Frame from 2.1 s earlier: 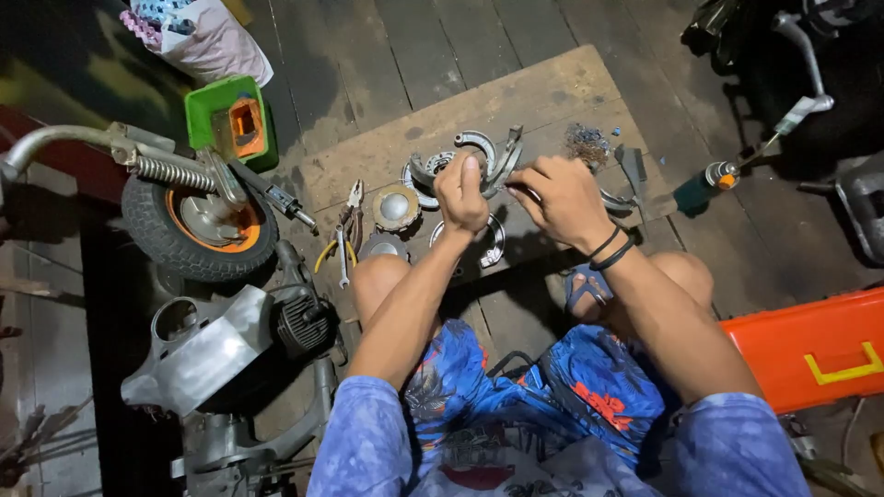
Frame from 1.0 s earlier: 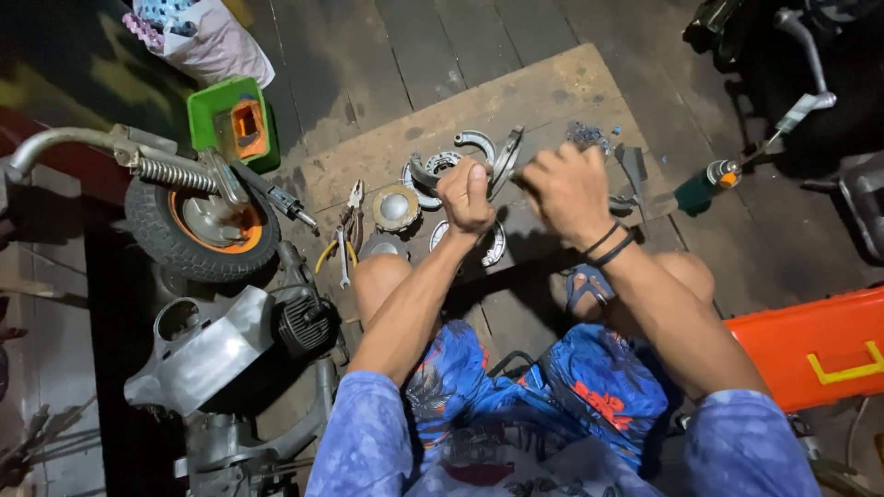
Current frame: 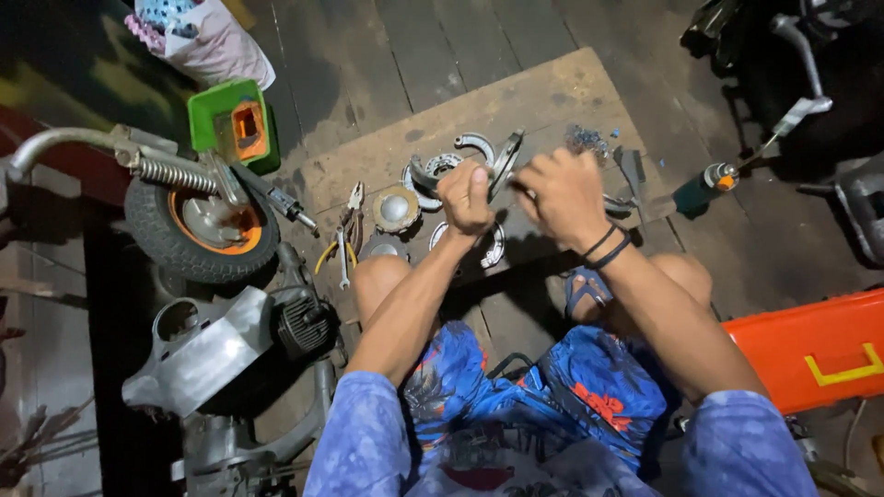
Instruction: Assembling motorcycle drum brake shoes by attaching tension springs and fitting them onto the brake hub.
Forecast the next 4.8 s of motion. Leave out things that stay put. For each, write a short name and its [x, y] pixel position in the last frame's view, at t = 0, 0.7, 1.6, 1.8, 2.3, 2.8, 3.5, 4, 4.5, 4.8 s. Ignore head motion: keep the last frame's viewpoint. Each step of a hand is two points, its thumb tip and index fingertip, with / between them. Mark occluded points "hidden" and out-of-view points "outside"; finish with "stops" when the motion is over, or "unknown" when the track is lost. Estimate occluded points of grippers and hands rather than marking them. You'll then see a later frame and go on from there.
curved grey metal brake shoe: [503, 166] [503, 170] [506, 168] [504, 168] [503, 166] [503, 167] [507, 161] [518, 176] [507, 177] [501, 171]
small dark piece of sandpaper: [518, 185] [524, 178] hidden hidden hidden hidden [558, 147] [542, 162] [544, 157] [524, 174]
left hand: [475, 168]/[495, 180] [479, 170]/[495, 183] [480, 168]/[495, 187] [479, 165]/[490, 189] [474, 163]/[491, 182] [474, 162]/[492, 182] [464, 156]/[487, 171] [475, 142]/[502, 159] [516, 161]/[517, 157] [495, 154]/[506, 158]
right hand: [519, 192]/[526, 183] [524, 176]/[532, 175] [534, 171]/[542, 170] [523, 191]/[535, 184] [524, 189]/[528, 179] [526, 180]/[531, 180] [549, 147]/[553, 147] [540, 161]/[539, 154] [538, 161]/[539, 155] [524, 180]/[533, 182]

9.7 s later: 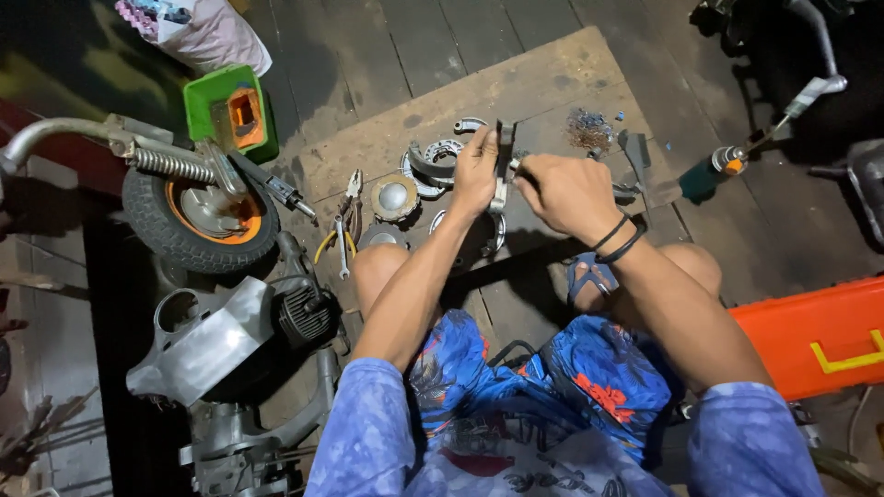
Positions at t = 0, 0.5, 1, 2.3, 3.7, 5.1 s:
curved grey metal brake shoe: [503, 168] [502, 167] [507, 167] [517, 165] [511, 162] [478, 145]
small dark piece of sandpaper: [521, 170] [519, 181] [521, 178] hidden hidden [550, 165]
left hand: [495, 134]/[506, 147] [493, 136]/[506, 148] [501, 138]/[509, 155] [513, 147]/[518, 155] [508, 148]/[513, 152] [455, 121]/[478, 129]
right hand: [525, 180]/[534, 182] [523, 191]/[529, 192] [527, 185]/[535, 190] [536, 173]/[550, 175] [531, 174]/[542, 178] [544, 176]/[551, 174]

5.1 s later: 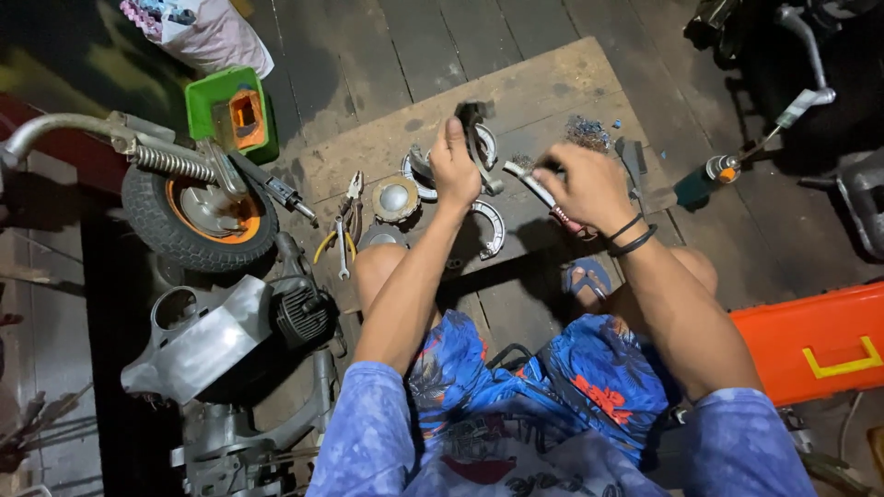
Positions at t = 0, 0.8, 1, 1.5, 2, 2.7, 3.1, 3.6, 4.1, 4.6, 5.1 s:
curved grey metal brake shoe: [475, 144] [487, 142] [483, 145] [481, 149] [486, 153] [489, 164] [487, 159] [487, 155] [484, 151] [486, 154] [490, 163]
small dark piece of sandpaper: [547, 164] [515, 179] [531, 164] [548, 144] [519, 165] [543, 149] [537, 157] [533, 164] [545, 158] [532, 168] [534, 158]
left hand: [452, 120]/[476, 128] [478, 130]/[485, 144] [475, 127]/[480, 141] [464, 139]/[472, 144] [476, 143]/[478, 149] [481, 141]/[493, 159] [477, 139]/[483, 164] [480, 146]/[481, 165] [475, 147]/[476, 165] [472, 145]/[475, 164] [479, 150]/[477, 171]
right hand: [540, 175]/[548, 173] [505, 186]/[516, 181] [518, 168]/[528, 166] [535, 147]/[546, 150] [505, 187]/[514, 173] [513, 159]/[525, 171] [533, 159]/[537, 161] [518, 158]/[523, 164] [531, 157]/[545, 162] [520, 170]/[538, 173] [517, 159]/[529, 165]

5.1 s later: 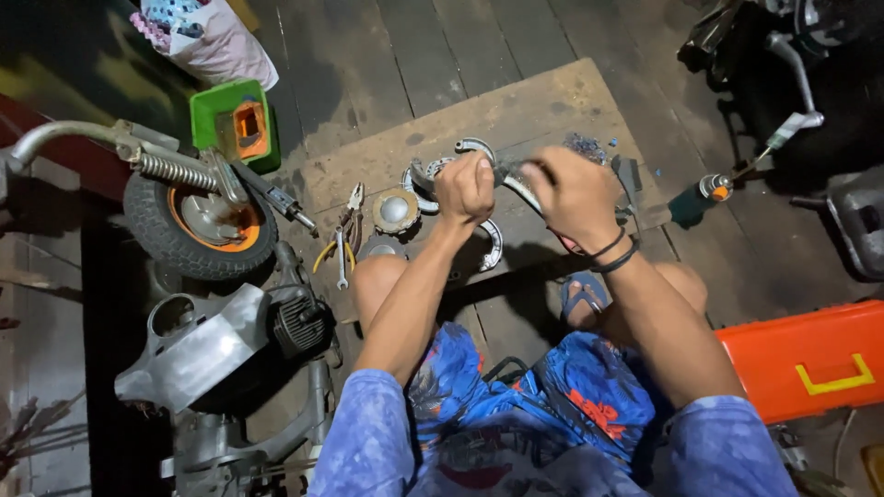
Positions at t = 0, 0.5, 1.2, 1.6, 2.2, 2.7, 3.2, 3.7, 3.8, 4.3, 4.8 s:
curved grey metal brake shoe: [495, 171] [489, 174] [489, 186] stops
small dark piece of sandpaper: [539, 167] [534, 172] [526, 190] [530, 192] [539, 181] [534, 181] [539, 174] [524, 188] [528, 183] [540, 175] [536, 179]
right hand: [521, 168]/[533, 174] [525, 178]/[528, 168] [517, 191]/[518, 186] [518, 197]/[523, 194] [527, 183]/[542, 180] [523, 185]/[539, 186] [527, 179]/[543, 179] [509, 192]/[522, 190] [512, 185]/[527, 185] [529, 176]/[543, 174] [522, 178]/[540, 179]

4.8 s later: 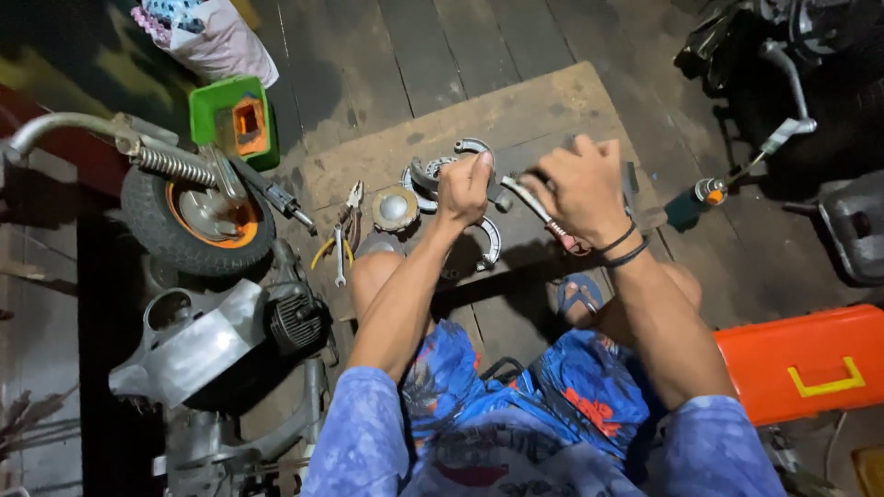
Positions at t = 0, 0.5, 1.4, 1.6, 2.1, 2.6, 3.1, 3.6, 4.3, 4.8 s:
curved grey metal brake shoe: [493, 189] [494, 192] [494, 192] [494, 193] [495, 193] [495, 191] [497, 195] [494, 191] [471, 176] [471, 176]
small dark piece of sandpaper: [536, 177] [541, 174] [527, 184] [521, 196] [524, 189] [527, 187] [535, 183] [537, 177] [537, 177] [524, 175]
left hand: [484, 152]/[479, 185] [483, 155]/[477, 191] [490, 155]/[481, 188] [489, 154]/[480, 187] [490, 154]/[482, 188] [488, 155]/[479, 189] [492, 156]/[480, 191] [481, 155]/[475, 190] [448, 142]/[468, 173] [451, 143]/[465, 175]
right hand: [522, 176]/[540, 177] [528, 175]/[543, 173] [515, 189]/[527, 187] [511, 200]/[522, 196] [512, 195]/[521, 190] [514, 192]/[529, 189] [520, 185]/[537, 187] [524, 179]/[544, 179] [521, 177]/[528, 178] [513, 175]/[512, 174]

